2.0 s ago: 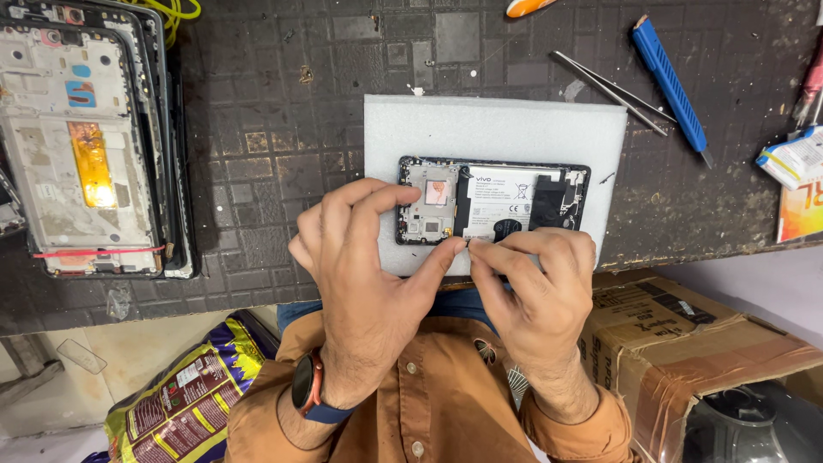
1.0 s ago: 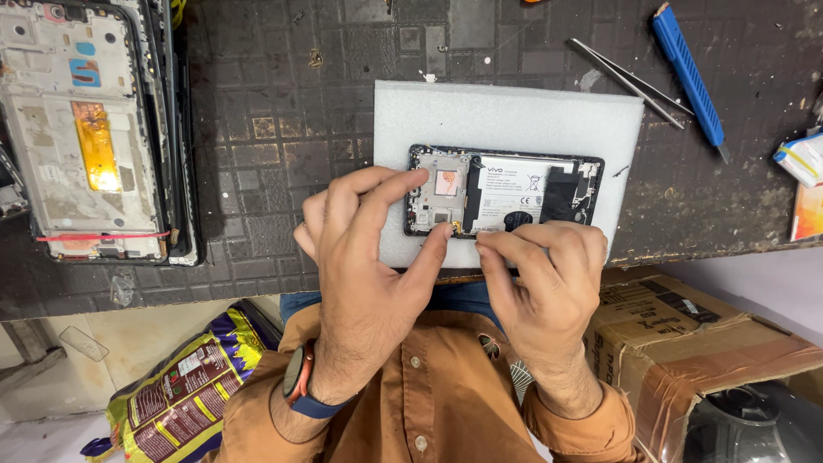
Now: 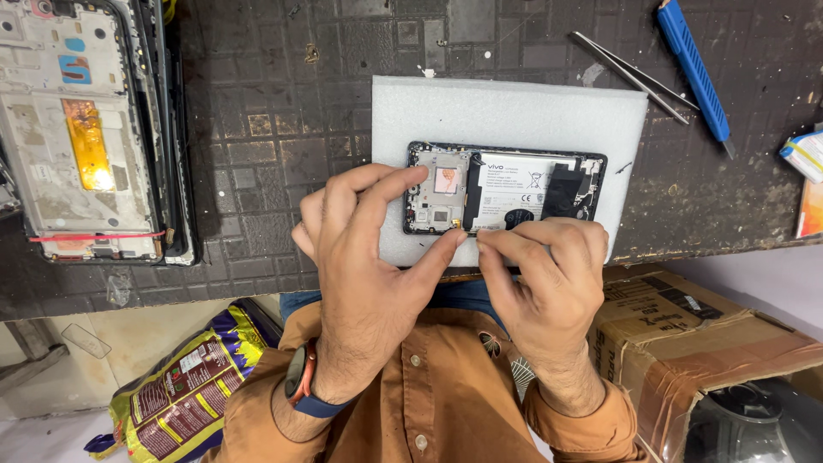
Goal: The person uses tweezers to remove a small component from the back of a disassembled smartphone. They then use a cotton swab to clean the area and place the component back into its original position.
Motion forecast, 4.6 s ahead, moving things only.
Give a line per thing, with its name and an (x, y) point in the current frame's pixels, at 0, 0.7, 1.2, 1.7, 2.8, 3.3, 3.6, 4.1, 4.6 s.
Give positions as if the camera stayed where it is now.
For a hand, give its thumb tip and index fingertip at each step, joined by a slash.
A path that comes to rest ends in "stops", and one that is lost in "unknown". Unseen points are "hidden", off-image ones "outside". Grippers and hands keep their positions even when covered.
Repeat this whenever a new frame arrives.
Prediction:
long thin black side button: (472, 235) (475, 235) (476, 235) hidden (620, 157) stops
short black side button: (624, 167) (624, 167) (624, 167) (624, 167) (675, 155) (583, 231) (566, 238) (494, 242) (486, 238)
left hand: (460, 240)/(422, 175) (462, 238)/(420, 174) (464, 240)/(422, 175) (454, 231)/(420, 179) (446, 228)/(419, 179) (447, 228)/(420, 180) (448, 230)/(420, 183) (457, 235)/(419, 181) (475, 240)/(420, 181)
right hand: (486, 243)/(490, 233) (491, 244)/(494, 233) (490, 243)/(494, 233) (620, 241)/(624, 244) (681, 164)/(685, 171) (576, 225)/(592, 228) (557, 236)/(579, 232) (494, 249)/(508, 245) (489, 247)/(499, 240)

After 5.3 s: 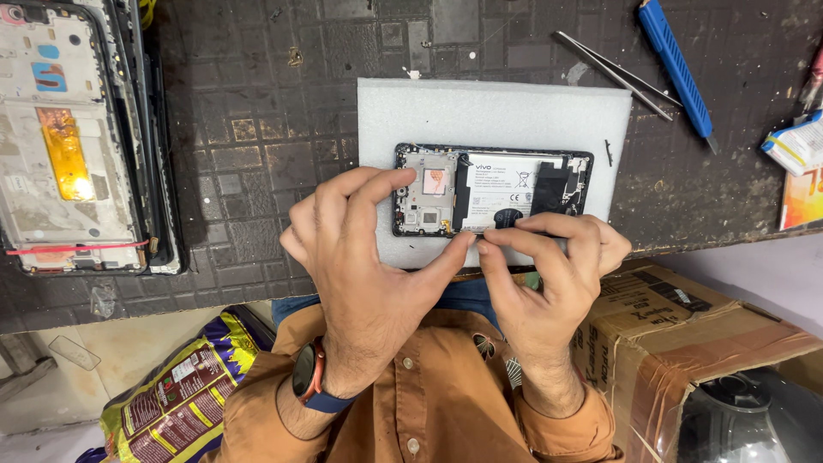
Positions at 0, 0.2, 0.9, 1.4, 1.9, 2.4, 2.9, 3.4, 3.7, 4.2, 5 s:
short black side button: (480, 237) (479, 236) (481, 236) (485, 237) (478, 236) (479, 238) (478, 235) (472, 233) (473, 233) (472, 234) (486, 273)
left hand: (468, 237)/(407, 177) (467, 238)/(408, 177) (469, 235)/(405, 178) (469, 237)/(404, 178) (469, 237)/(405, 178) (469, 236)/(405, 177) (470, 235)/(406, 175) (445, 254)/(449, 228) (445, 259)/(465, 237) (450, 264)/(456, 244) (466, 286)/(451, 271)
right hand: (478, 244)/(492, 241) (481, 243)/(493, 243) (490, 237)/(497, 238) (499, 240)/(506, 241) (482, 243)/(488, 238) (484, 239)/(497, 240) (481, 242)/(496, 235) (481, 236)/(492, 231) (480, 235)/(487, 231) (482, 236)/(490, 233) (495, 268)/(509, 269)

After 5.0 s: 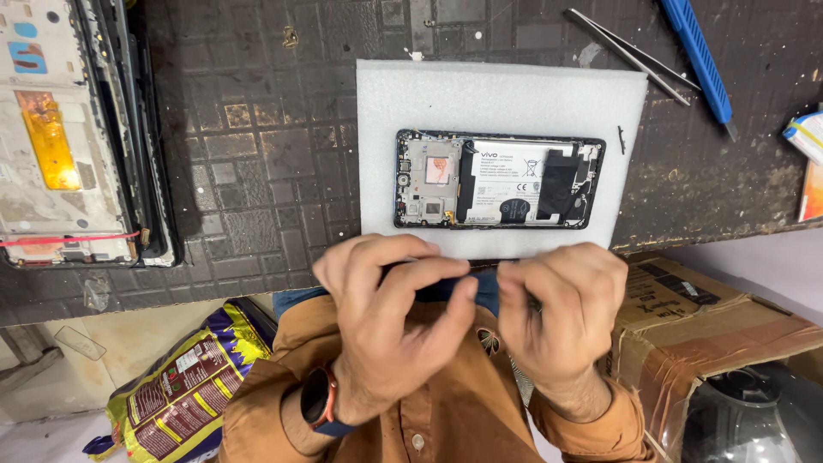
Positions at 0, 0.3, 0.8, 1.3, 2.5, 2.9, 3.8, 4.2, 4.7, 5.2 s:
short black side button: (491, 266) (486, 228) (481, 224) (486, 225) (481, 226) (482, 227) (477, 228) (482, 236) (491, 330) (484, 332)
left hand: (470, 279)/(455, 263) (448, 241)/(442, 222) (455, 241)/(460, 221) (452, 239)/(458, 222) (452, 248)/(466, 224) (455, 246)/(474, 229) (443, 269)/(456, 240) (452, 265)/(455, 242) (489, 337)/(477, 322) (485, 356)/(474, 344)
right hand: (500, 259)/(516, 262) (497, 232)/(506, 227) (498, 231)/(504, 222) (507, 227)/(513, 219) (494, 230)/(502, 221) (494, 229)/(499, 221) (491, 229)/(497, 225) (494, 234)/(501, 232) (485, 322)/(507, 314) (470, 356)/(490, 335)

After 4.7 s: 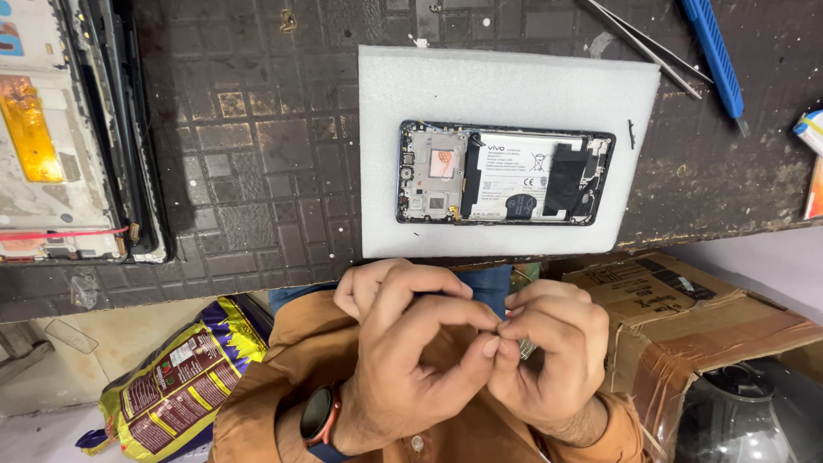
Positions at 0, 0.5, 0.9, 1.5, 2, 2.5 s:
short black side button: (496, 331) (490, 332) (497, 346) (494, 336) (582, 225) (671, 114)
left hand: (495, 338)/(484, 323) (491, 357)/(480, 345) (485, 348)/(482, 342) (482, 354)/(480, 344) (456, 295)/(447, 280) (461, 204)/(409, 141)
right hand: (491, 322)/(513, 314) (476, 356)/(497, 336) (481, 347)/(507, 319) (479, 349)/(506, 330) (542, 256)/(566, 257) (600, 174)/(630, 155)

